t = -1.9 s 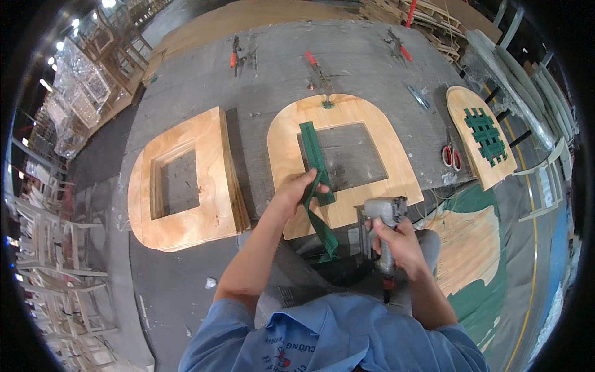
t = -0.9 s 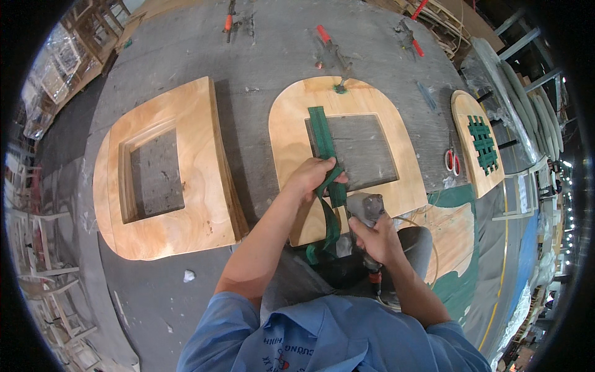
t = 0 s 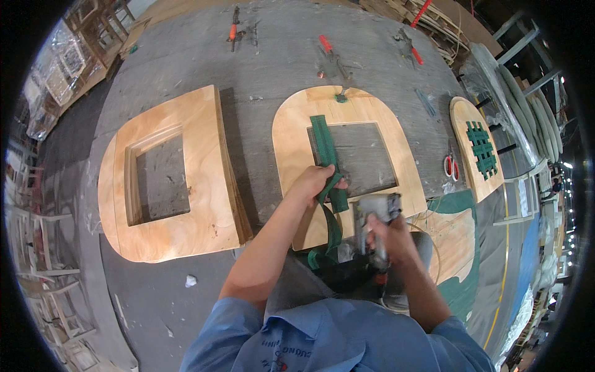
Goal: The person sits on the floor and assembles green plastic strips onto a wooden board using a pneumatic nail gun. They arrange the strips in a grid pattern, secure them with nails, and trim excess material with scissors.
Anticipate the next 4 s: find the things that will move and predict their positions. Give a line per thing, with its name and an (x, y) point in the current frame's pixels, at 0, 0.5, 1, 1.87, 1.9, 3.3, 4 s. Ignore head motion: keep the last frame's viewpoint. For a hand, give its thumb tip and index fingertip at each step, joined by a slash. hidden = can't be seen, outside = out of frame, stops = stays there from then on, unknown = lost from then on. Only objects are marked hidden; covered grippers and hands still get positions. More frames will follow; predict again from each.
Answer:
gray pneumatic nail gun: (377, 221) (422, 171) (429, 169) (429, 169) (429, 169) (401, 163) (424, 168)
red and white handled scissors: (451, 164) (451, 164) (448, 160) (382, 206) (380, 206) (446, 182) (446, 182)
long green webbing strip: (332, 225) (327, 243) (337, 255) (333, 232) (332, 233) (303, 243) (304, 255)
left hand: (333, 164)/(340, 177) (335, 204)/(327, 208) (339, 229)/(331, 217) (330, 171)/(334, 184) (332, 172)/(335, 185) (292, 234)/(303, 227) (292, 237)/(295, 229)
right hand: (370, 214)/(371, 212) (408, 154)/(405, 161) (440, 158)/(448, 157) (386, 217)/(382, 196) (383, 216)/(377, 196) (415, 165)/(419, 160) (425, 165)/(433, 153)

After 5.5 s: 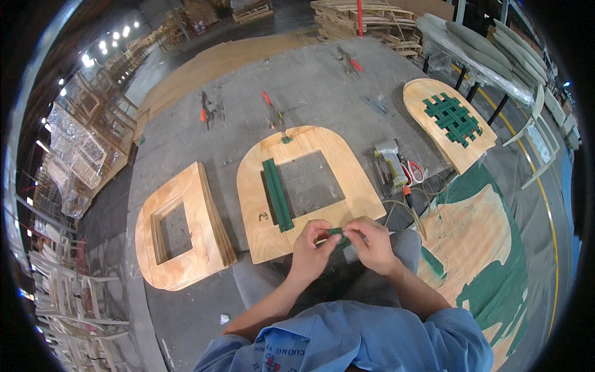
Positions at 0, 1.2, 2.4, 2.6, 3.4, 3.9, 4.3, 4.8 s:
gray pneumatic nail gun: (391, 165) (391, 165) (388, 157) (364, 150) (327, 147) (322, 147) (316, 146) (321, 146)
long green webbing strip: (338, 238) (332, 201) (330, 197) stops
left hand: (336, 237)/(332, 234) (313, 164)/(308, 151) (312, 165)/(307, 152) (316, 164)/(311, 150) (315, 165)/(310, 149) (315, 164)/(311, 152) (314, 166)/(313, 163) (312, 164)/(312, 160)
right hand: (348, 233)/(348, 229) (310, 148)/(311, 147) (381, 151)/(387, 151) (353, 135)/(360, 141) (311, 142)/(316, 144) (309, 145)/(315, 145) (305, 148)/(311, 147) (310, 147)/(316, 147)

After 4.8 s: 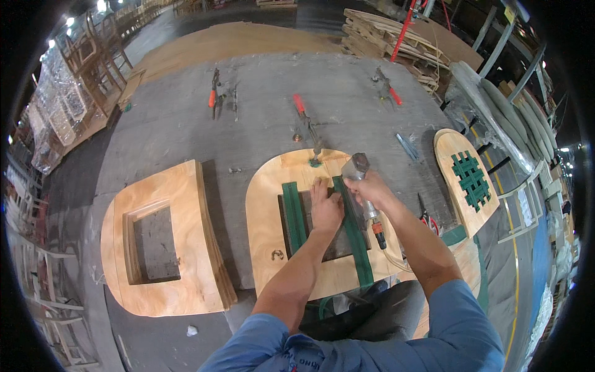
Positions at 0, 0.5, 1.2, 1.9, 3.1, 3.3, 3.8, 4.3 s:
gray pneumatic nail gun: (361, 184) (400, 193) (412, 202) stops
long green webbing strip: (357, 240) (353, 238) (353, 249) (362, 249) (355, 249) (349, 245) (351, 238) (344, 238)
left hand: (339, 198)/(340, 193) (338, 202)/(331, 191) (360, 247)/(362, 254) (349, 285)/(364, 263) (352, 279)/(370, 266) (353, 287)/(369, 272) (365, 282)/(360, 276) (365, 273)/(358, 266)
right hand: (347, 182)/(352, 182) (393, 175)/(392, 178) (391, 216)/(384, 221) (363, 269)/(356, 280) (360, 288)/(355, 299) (356, 283)/(352, 294) (349, 282)/(346, 284) (398, 269)/(394, 271)

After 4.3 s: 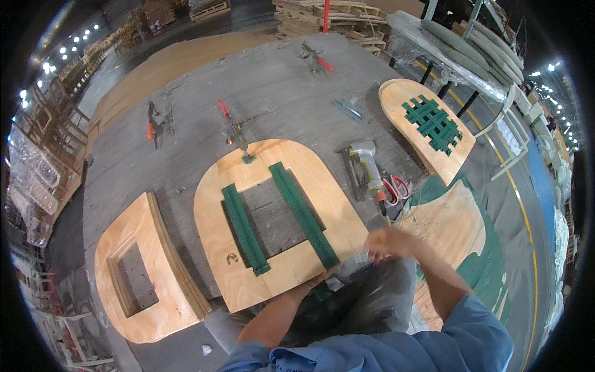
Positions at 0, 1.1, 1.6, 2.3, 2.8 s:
gray pneumatic nail gun: (364, 167) (362, 249) (362, 253) (349, 255) (379, 261)
long green webbing strip: (311, 223) (324, 219) (323, 219) (316, 214) (315, 233)
left hand: (340, 254)/(333, 248) (343, 257)/(336, 250) (343, 258)/(337, 252) (344, 257)/(338, 250) (317, 229)/(325, 236)
right hand: (371, 242)/(369, 245) (340, 252)/(348, 250) (338, 259)/(348, 257) (330, 262)/(339, 257) (360, 259)/(365, 254)

